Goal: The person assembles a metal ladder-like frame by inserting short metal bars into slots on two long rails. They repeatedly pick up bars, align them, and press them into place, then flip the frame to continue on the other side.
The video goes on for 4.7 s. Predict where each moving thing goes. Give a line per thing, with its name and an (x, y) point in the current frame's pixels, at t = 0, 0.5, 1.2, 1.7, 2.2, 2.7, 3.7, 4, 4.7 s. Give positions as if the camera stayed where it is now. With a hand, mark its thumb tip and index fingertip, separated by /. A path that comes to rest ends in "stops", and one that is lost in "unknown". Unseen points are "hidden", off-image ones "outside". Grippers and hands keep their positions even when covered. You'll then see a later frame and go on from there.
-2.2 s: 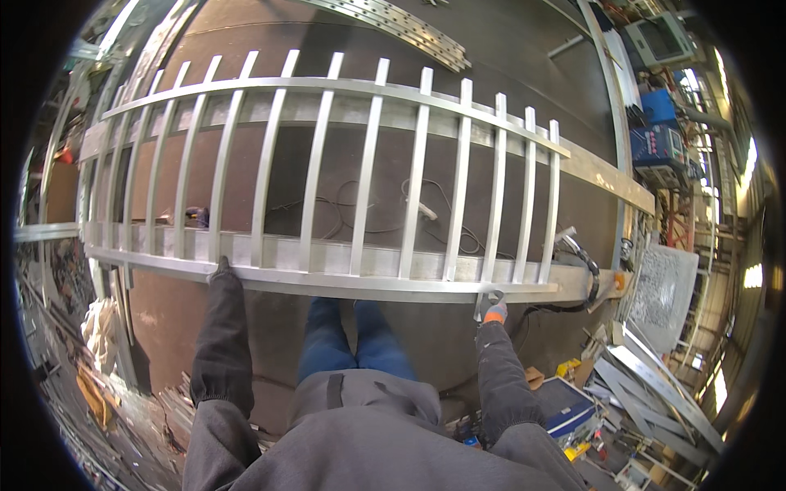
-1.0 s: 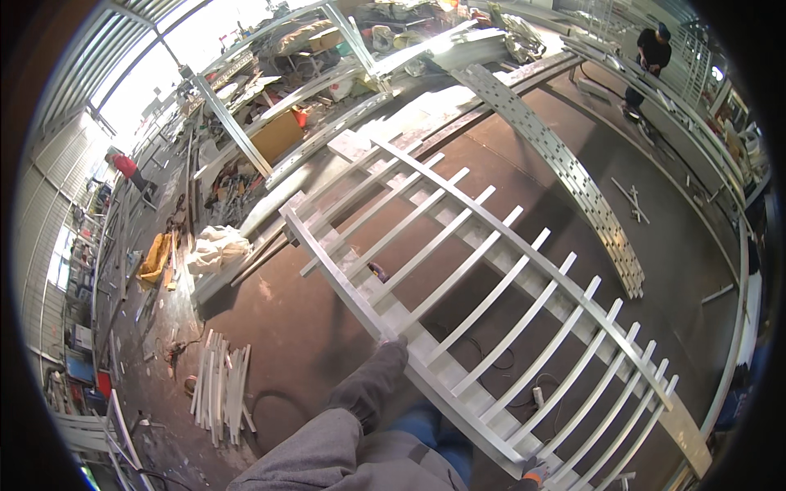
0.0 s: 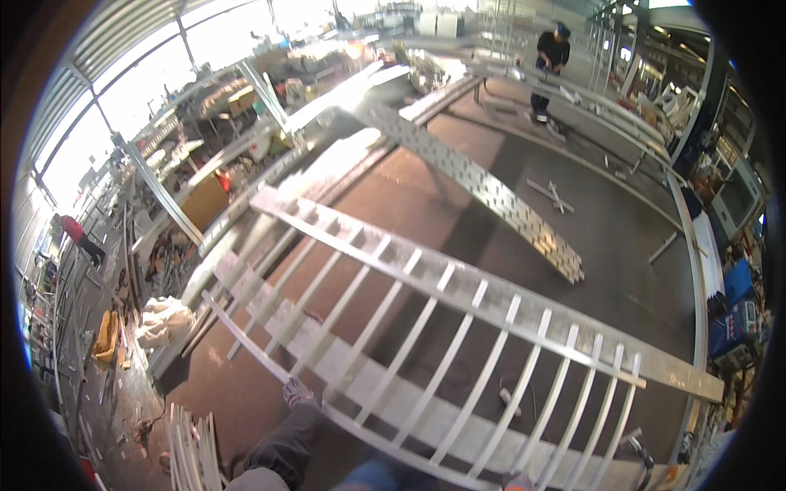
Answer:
metal ladder-like frame: (418, 344) (476, 368) (552, 400) (455, 380) stops
left hand: (312, 388)/(294, 379) (373, 390)/(374, 377) (469, 461)/(476, 445) (456, 458)/(476, 444) outside outside unknown
right hand: (505, 471)/(518, 467) (493, 481)/(503, 483) outside outside outside unknown

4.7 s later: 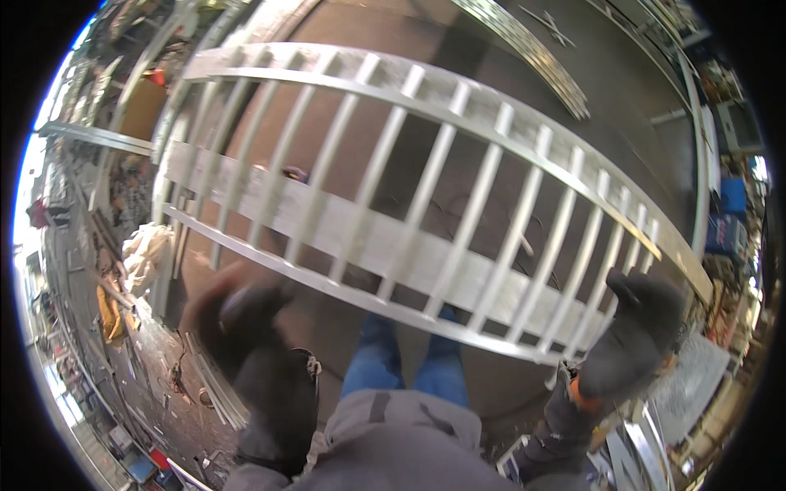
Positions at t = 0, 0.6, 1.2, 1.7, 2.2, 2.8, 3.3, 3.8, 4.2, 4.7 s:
metal ladder-like frame: (399, 196) (369, 179) (375, 329) (408, 383) (417, 484) (563, 364) (627, 353) (535, 294) (513, 229) (472, 223)
left hand: (276, 335)/(246, 301) (282, 260)/(282, 265) (258, 357)/(262, 355) (235, 384)/(250, 369) (160, 362)/(168, 349) (198, 276)/(179, 208) (651, 329)/(659, 302) (641, 320)/(654, 293) (604, 373)/(594, 355) (589, 219)/(576, 218)
right hand: (626, 321)/(630, 286) (567, 248)/(567, 245) (541, 345)/(548, 345) (521, 372)/(522, 370) outside (694, 396)/(731, 374) (712, 363)/(740, 350) (676, 380)/(683, 373) (670, 329)/(659, 335) (683, 316)/(667, 326)

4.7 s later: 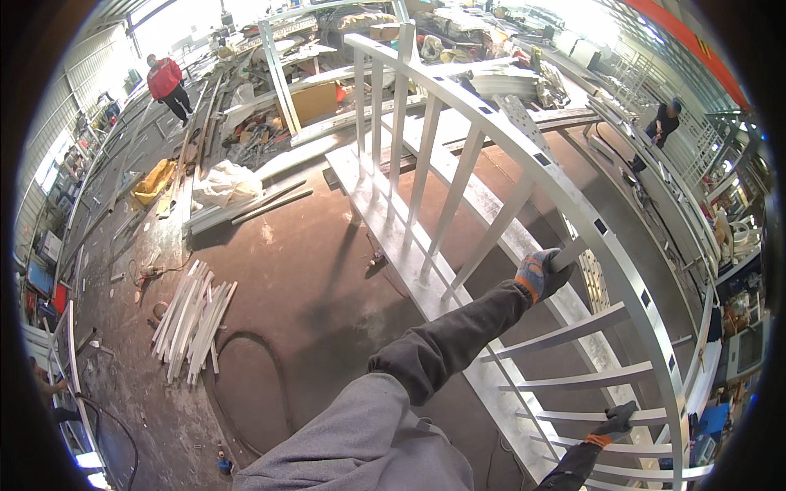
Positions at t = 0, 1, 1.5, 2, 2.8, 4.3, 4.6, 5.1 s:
metal ladder-like frame: (522, 264) (573, 334) (612, 390) (626, 422) (639, 428) (620, 394) (594, 375) (613, 363)
left hand: (573, 266)/(568, 269) (635, 330)/(663, 305) (633, 341)/(660, 316) (660, 383)/(682, 365) (555, 472)/(573, 458) (623, 394)/(625, 388) (615, 349)/(608, 339) (604, 352)/(610, 337)
right hand: (633, 402)/(619, 415) (611, 410)/(608, 408) (678, 421)/(690, 422) unknown

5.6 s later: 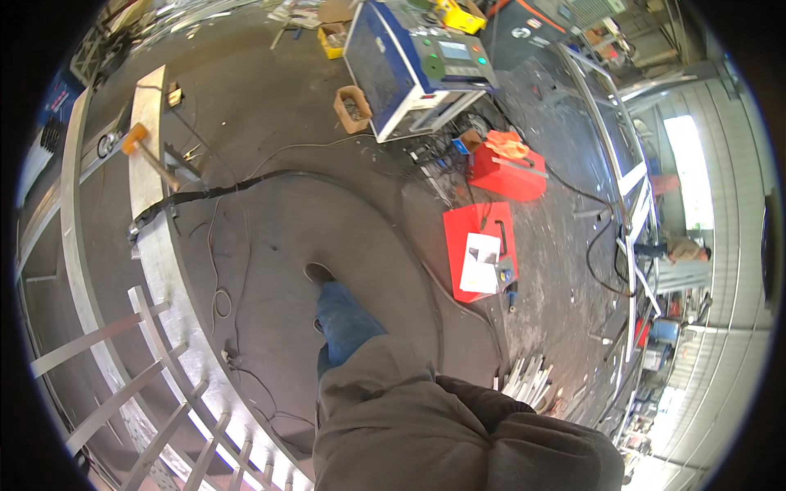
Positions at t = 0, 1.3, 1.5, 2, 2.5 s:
metal ladder-like frame: (147, 430) outside outside outside outside
tape measure: (505, 275) hidden hidden (263, 333) (79, 340)
right hand: (425, 376)/(428, 377) (459, 253)/(464, 249) (453, 258)/(455, 252) (242, 333)/(236, 333) (97, 393)/(86, 365)

